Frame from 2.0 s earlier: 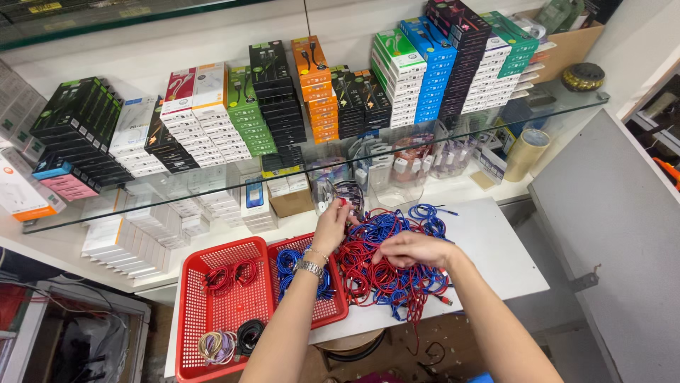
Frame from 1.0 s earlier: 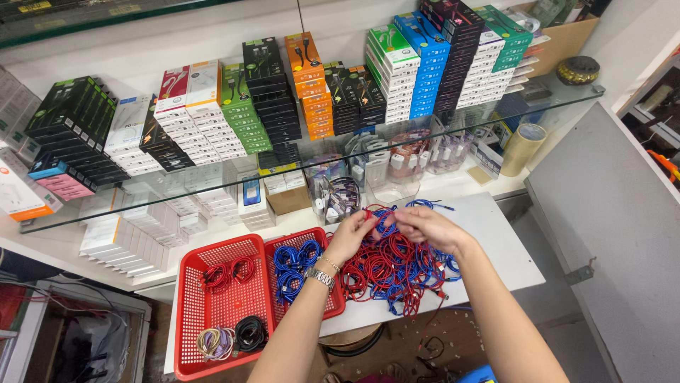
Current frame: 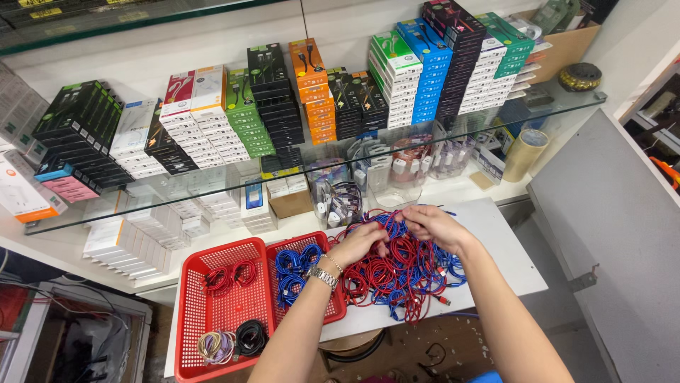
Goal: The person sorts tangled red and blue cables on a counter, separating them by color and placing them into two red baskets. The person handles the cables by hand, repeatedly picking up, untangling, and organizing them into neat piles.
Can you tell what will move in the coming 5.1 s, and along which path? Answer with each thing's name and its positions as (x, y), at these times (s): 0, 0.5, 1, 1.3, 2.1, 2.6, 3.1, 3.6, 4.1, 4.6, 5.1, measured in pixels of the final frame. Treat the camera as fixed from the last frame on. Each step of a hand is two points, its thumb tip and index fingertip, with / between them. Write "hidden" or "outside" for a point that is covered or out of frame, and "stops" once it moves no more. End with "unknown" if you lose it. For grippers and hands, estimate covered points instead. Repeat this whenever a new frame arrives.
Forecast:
red braided cable: (390, 229) (373, 215) (392, 235) (372, 210) (380, 215) (374, 224) (379, 219) (373, 222) (376, 231) (354, 242) (294, 255)
left hand: (385, 231)/(387, 241) (367, 199)/(376, 201) (387, 222)/(390, 237) (367, 196)/(377, 200) (371, 204)/(373, 217) (373, 227)/(377, 233) (378, 227)/(380, 215) (371, 230)/(367, 220) (371, 238)/(376, 230) (355, 229)/(348, 231) (279, 258)/(280, 255)
right hand: (408, 212)/(400, 221) (390, 243)/(383, 256) (411, 218)/(406, 227) (390, 237)/(385, 251) (387, 235)/(379, 238) (378, 229)/(378, 225) (389, 213)/(391, 215) (379, 227)/(383, 219) (382, 232)/(383, 214) (367, 239)/(362, 231) (302, 248)/(300, 242)

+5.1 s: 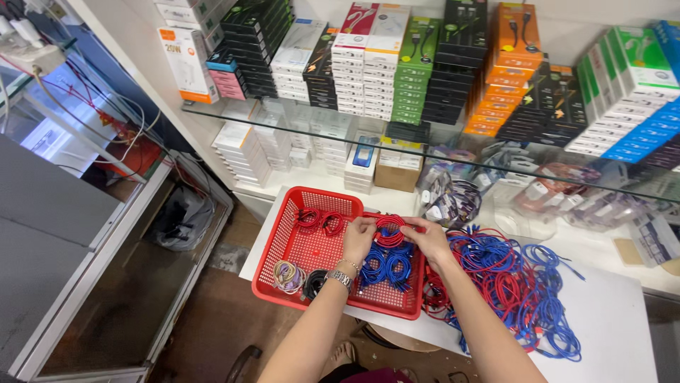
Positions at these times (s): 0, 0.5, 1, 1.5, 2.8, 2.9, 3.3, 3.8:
red braided cable: (390, 231) (334, 222) (331, 227) (338, 219) stops
red braided cable: hidden hidden hidden hidden (539, 290) (534, 289) (501, 300) (513, 297)
left hand: (373, 225)/(374, 223) (322, 224)/(321, 224) (322, 227)/(318, 231) (371, 213)/(368, 212) (524, 307)/(533, 298) (531, 316)/(533, 313) (495, 268)/(501, 279) (511, 289)/(503, 290)
right hand: (402, 229)/(401, 221) (342, 216)/(343, 208) (339, 218)/(340, 210) (378, 210)/(378, 205) (553, 275)/(540, 266) (551, 270)/(540, 260) (506, 332)/(508, 334) (520, 297)/(521, 303)

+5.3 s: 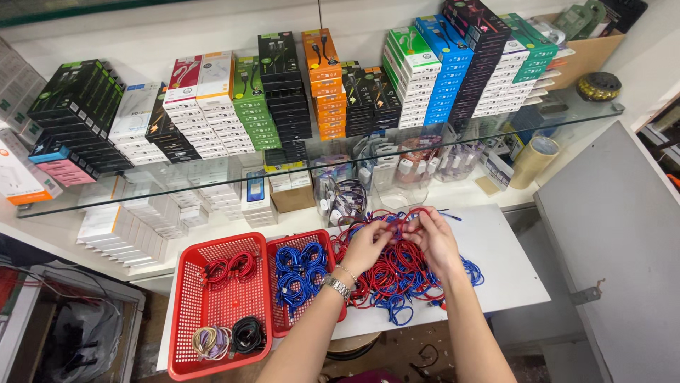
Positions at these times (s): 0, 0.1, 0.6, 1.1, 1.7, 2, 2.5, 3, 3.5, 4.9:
red braided cable: (406, 223) (413, 219) (402, 223) (372, 229) (381, 225) (406, 230) (392, 229) (374, 219) (378, 223) (374, 240)
left hand: (390, 235)/(388, 226) (374, 223)/(380, 223) (350, 216)/(354, 227) (362, 222)/(367, 229) (366, 230)/(360, 242) (330, 214)/(332, 227) (357, 220)/(363, 225) (317, 213)/(324, 220) (361, 227)/(365, 232) (372, 234)/(380, 252)
right hand: (425, 214)/(416, 214) (437, 211)/(431, 211) (453, 220)/(448, 209) (379, 240)/(381, 230) (397, 236)/(396, 237) (493, 213)/(490, 214) (452, 231)/(450, 235) (437, 225)/(440, 224) (396, 229)/(390, 223) (389, 232)/(386, 233)

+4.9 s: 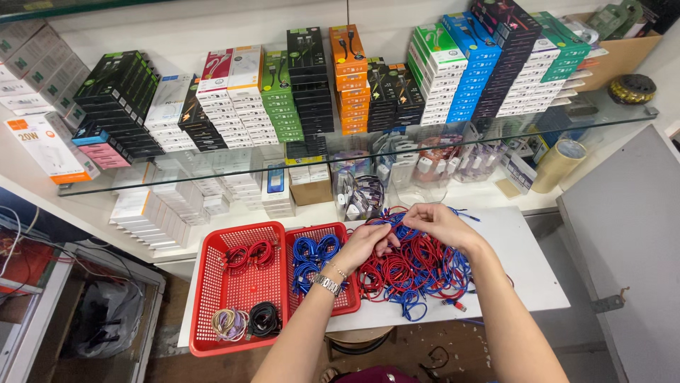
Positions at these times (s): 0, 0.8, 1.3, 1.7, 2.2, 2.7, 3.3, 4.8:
red braided cable: (391, 231) (406, 237) (378, 212) (392, 221) (361, 223) (382, 231) (377, 235) (391, 233)
left hand: (389, 224)/(396, 243) (399, 236)/(394, 252) (390, 216)/(387, 217) (382, 215)/(385, 230) (373, 227)/(364, 227) (374, 227)/(378, 243) (374, 231)/(377, 251) (383, 235)/(387, 235)
right hand: (407, 224)/(404, 225) (420, 229)/(417, 225) (392, 245)/(389, 239) (419, 220)/(416, 214) (387, 253)/(381, 246) (417, 229)/(418, 229) (383, 230)/(381, 228) (399, 226)/(392, 223)

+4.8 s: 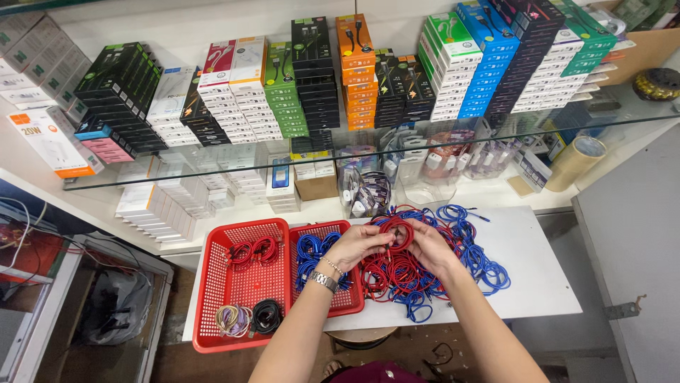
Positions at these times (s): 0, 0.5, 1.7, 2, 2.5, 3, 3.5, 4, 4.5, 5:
red braided cable: (396, 234) (398, 242) (386, 230) (381, 230) (370, 232) (359, 236) (303, 253) (240, 286) (230, 316) (227, 317)
left hand: (388, 236)/(393, 236) (388, 243)/(392, 244) (382, 230)/(380, 231) (378, 234)/(376, 232) (367, 232)/(366, 233) (357, 240)/(356, 237) (306, 258)/(297, 259) (243, 292)/(235, 298) (224, 322)/(221, 323) (222, 297)/(220, 301)
right hand: (405, 226)/(398, 222) (410, 229)/(401, 227) (399, 234)/(400, 220) (382, 242)/(390, 217) (388, 250)/(389, 221) (367, 241)/(365, 232) (318, 252)/(321, 243) (260, 282)/(265, 277) (247, 307)/(249, 300) (246, 286)/(248, 283)

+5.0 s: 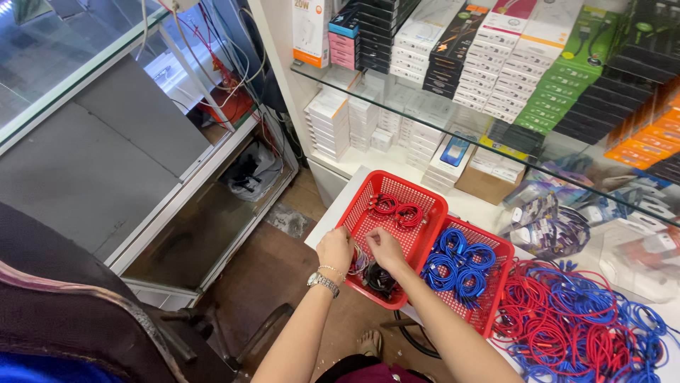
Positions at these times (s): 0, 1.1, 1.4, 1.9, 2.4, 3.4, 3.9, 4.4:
red braided cable: hidden (571, 329) (595, 349) outside (612, 337) (624, 307) (646, 301) outside
left hand: (351, 237)/(347, 239) (560, 293)/(555, 291) (576, 309)/(559, 307) (563, 315)/(552, 317) (549, 293)/(548, 291) (606, 274)/(619, 277) (582, 285)/(575, 285) (577, 274)/(572, 275)
right hand: (368, 237)/(369, 236) (603, 312)/(611, 308) (577, 345)/(590, 344) outside (600, 348)/(613, 344) (634, 324)/(644, 310) outside/(662, 314) outside

